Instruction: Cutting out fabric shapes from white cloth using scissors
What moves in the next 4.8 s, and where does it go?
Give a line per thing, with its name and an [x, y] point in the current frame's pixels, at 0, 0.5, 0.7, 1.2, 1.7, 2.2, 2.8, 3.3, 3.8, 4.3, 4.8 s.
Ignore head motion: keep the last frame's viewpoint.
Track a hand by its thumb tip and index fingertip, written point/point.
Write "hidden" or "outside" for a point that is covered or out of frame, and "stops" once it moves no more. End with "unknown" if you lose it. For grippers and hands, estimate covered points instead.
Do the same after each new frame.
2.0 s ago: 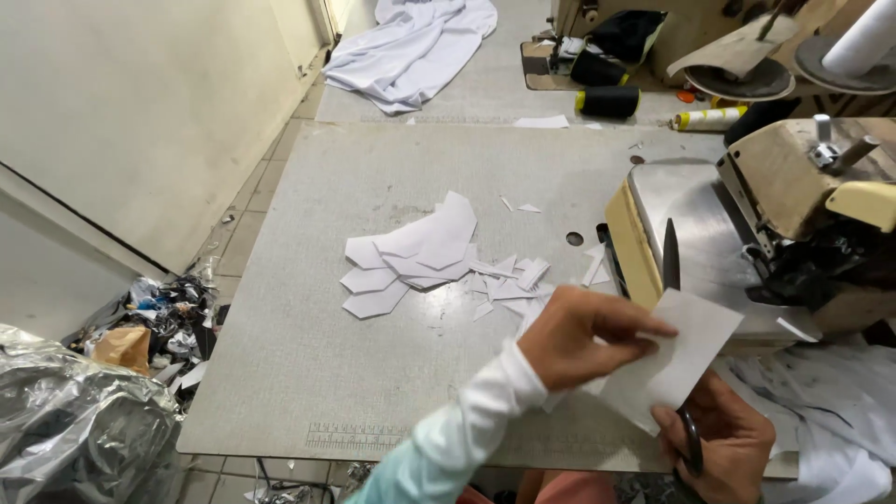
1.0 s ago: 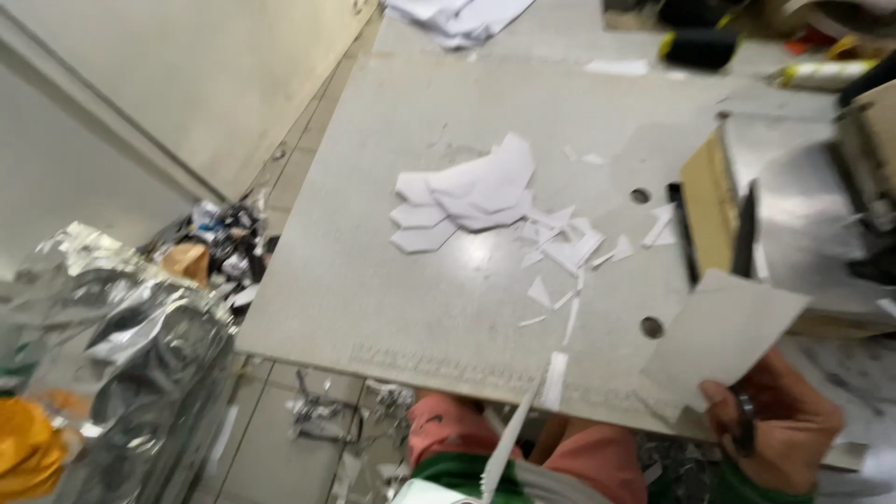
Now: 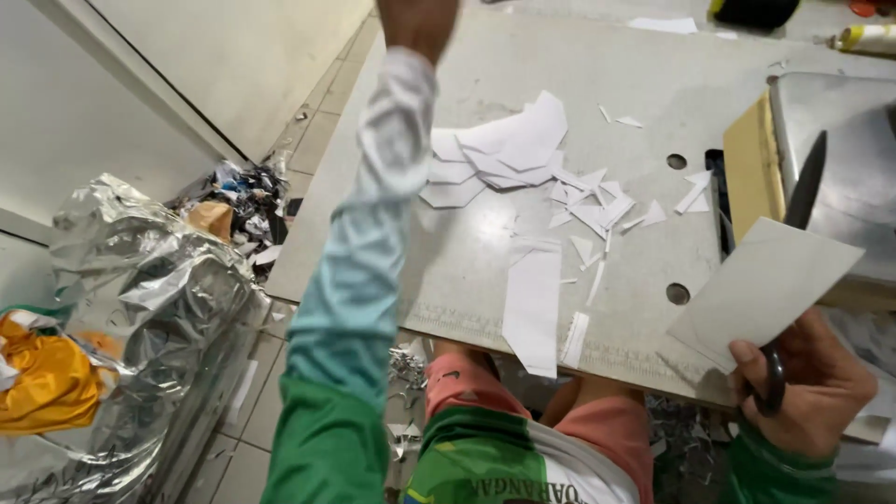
black tailor scissors: [784, 280] [745, 289] [728, 335] [735, 287] [683, 293] [686, 284] [688, 294] [682, 288] [671, 281] [666, 278] [660, 285]
white rectangular fabric piece with pencil marks: [763, 294] [717, 302] [697, 301] [621, 152] [610, 154] [608, 163] [609, 167] [589, 171] [574, 171] [570, 165] [567, 169]
left hand: outside [644, 326]/[630, 283] [700, 326]/[692, 314] [640, 154]/[663, 180] [640, 154]/[661, 167] [653, 171]/[659, 171] [659, 168]/[668, 174] [640, 170]/[637, 219] [625, 162]/[627, 215] [623, 151]/[635, 200] [624, 157]/[627, 204]
right hand: [730, 330]/[763, 292] [713, 349]/[757, 292] [704, 351]/[746, 291] [734, 361]/[752, 288] [661, 372]/[698, 303] [669, 368]/[702, 303] [662, 369]/[702, 305] [706, 337]/[675, 313] [669, 363]/[674, 289] [652, 360]/[682, 298] [652, 368]/[682, 309]

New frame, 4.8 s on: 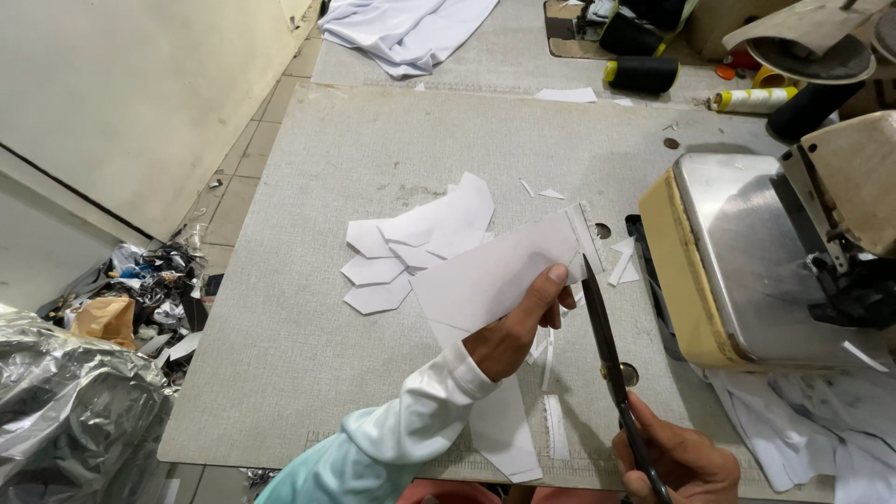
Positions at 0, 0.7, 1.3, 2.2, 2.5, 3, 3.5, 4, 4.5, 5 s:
black tailor scissors: [613, 372] [614, 374] [615, 374] [617, 376] [617, 375] [619, 373] [619, 374] [625, 372] [627, 375] [632, 375]
white rectangular fabric piece with pencil marks: [504, 277] [503, 276] [505, 270] [505, 271] [506, 268] [514, 276] [515, 282] [523, 288] [527, 297] [532, 303]
left hand: [560, 266]/[570, 307] [562, 267]/[570, 311] [558, 263]/[570, 308] [567, 267]/[569, 314] [569, 266]/[569, 314] [578, 275]/[574, 327] [581, 282]/[575, 328] [587, 290]/[578, 338] [591, 299]/[580, 345] [592, 306]/[588, 342]
right hand: [621, 472]/[639, 395] [622, 474]/[638, 392] [626, 479]/[640, 395] [627, 482]/[638, 397] [622, 476]/[641, 402] [625, 483]/[642, 400] [625, 481]/[643, 401] [626, 478]/[644, 399] [632, 483]/[648, 401] [635, 484]/[650, 400]

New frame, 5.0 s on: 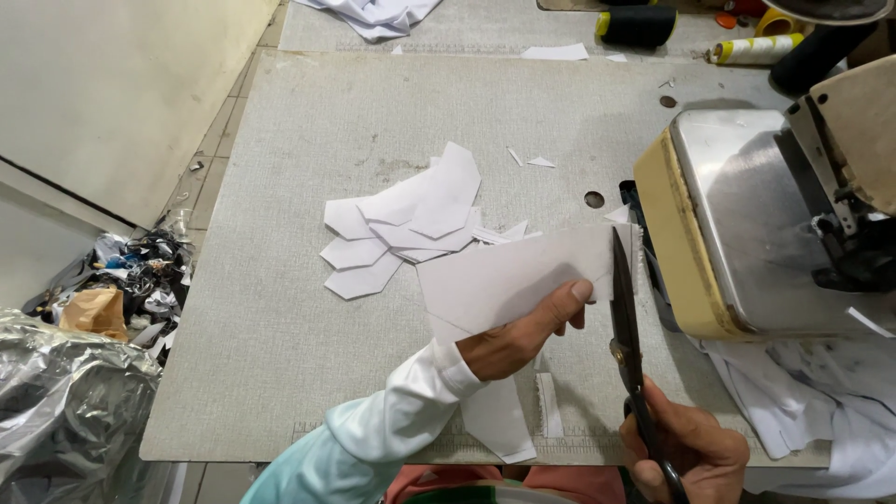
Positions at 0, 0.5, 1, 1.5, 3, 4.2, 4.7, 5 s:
black tailor scissors: [629, 351] [628, 350] [626, 349] [625, 348] [673, 339] [686, 352] [687, 348] [677, 336]
white rectangular fabric piece with pencil marks: [521, 283] [522, 283] [518, 282] [514, 283] [582, 377] [586, 389] [591, 406] [576, 264]
right hand: [633, 463]/[648, 376] [634, 460]/[650, 376] [627, 453]/[646, 372] [625, 456]/[645, 371] [638, 419]/[687, 348] [653, 437]/[697, 356] [657, 428]/[698, 350] [662, 420]/[692, 343]

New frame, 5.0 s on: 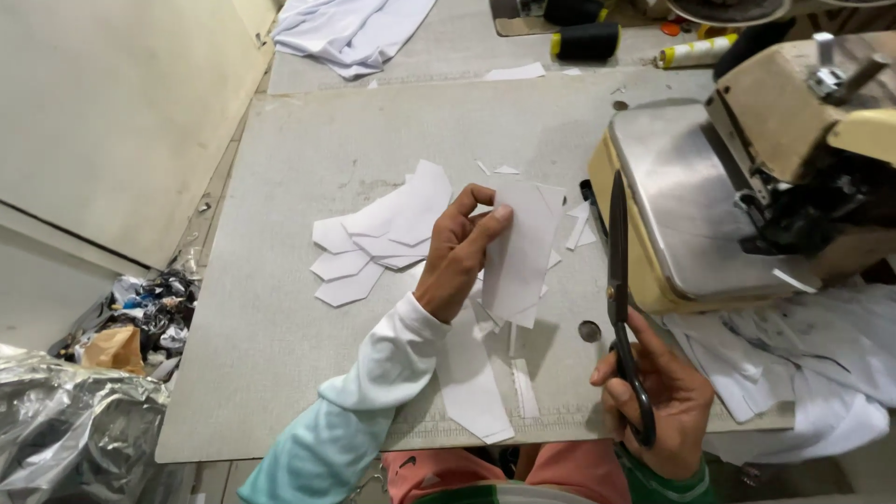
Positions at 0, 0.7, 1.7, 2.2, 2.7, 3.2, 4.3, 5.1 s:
black tailor scissors: [619, 305] [590, 324] [594, 327] [594, 326] [594, 326] [592, 326] [592, 327] [586, 322]
white rectangular fabric piece with pencil marks: [522, 249] [516, 257] [522, 261] [525, 260] [523, 262] [520, 262] [520, 265] [503, 218]
left hand: [506, 209]/[500, 213] [514, 226]/[508, 215] [519, 230]/[514, 221] [519, 232]/[514, 221] [519, 232]/[512, 224] [517, 231]/[512, 221] [514, 228]/[506, 224] [473, 190]/[456, 200]
right hand: [611, 380]/[634, 311] [596, 410]/[610, 331] [604, 415]/[615, 333] [606, 413]/[616, 334] [599, 410]/[613, 335] [598, 414]/[608, 334] [597, 415]/[615, 341] [587, 402]/[604, 329]

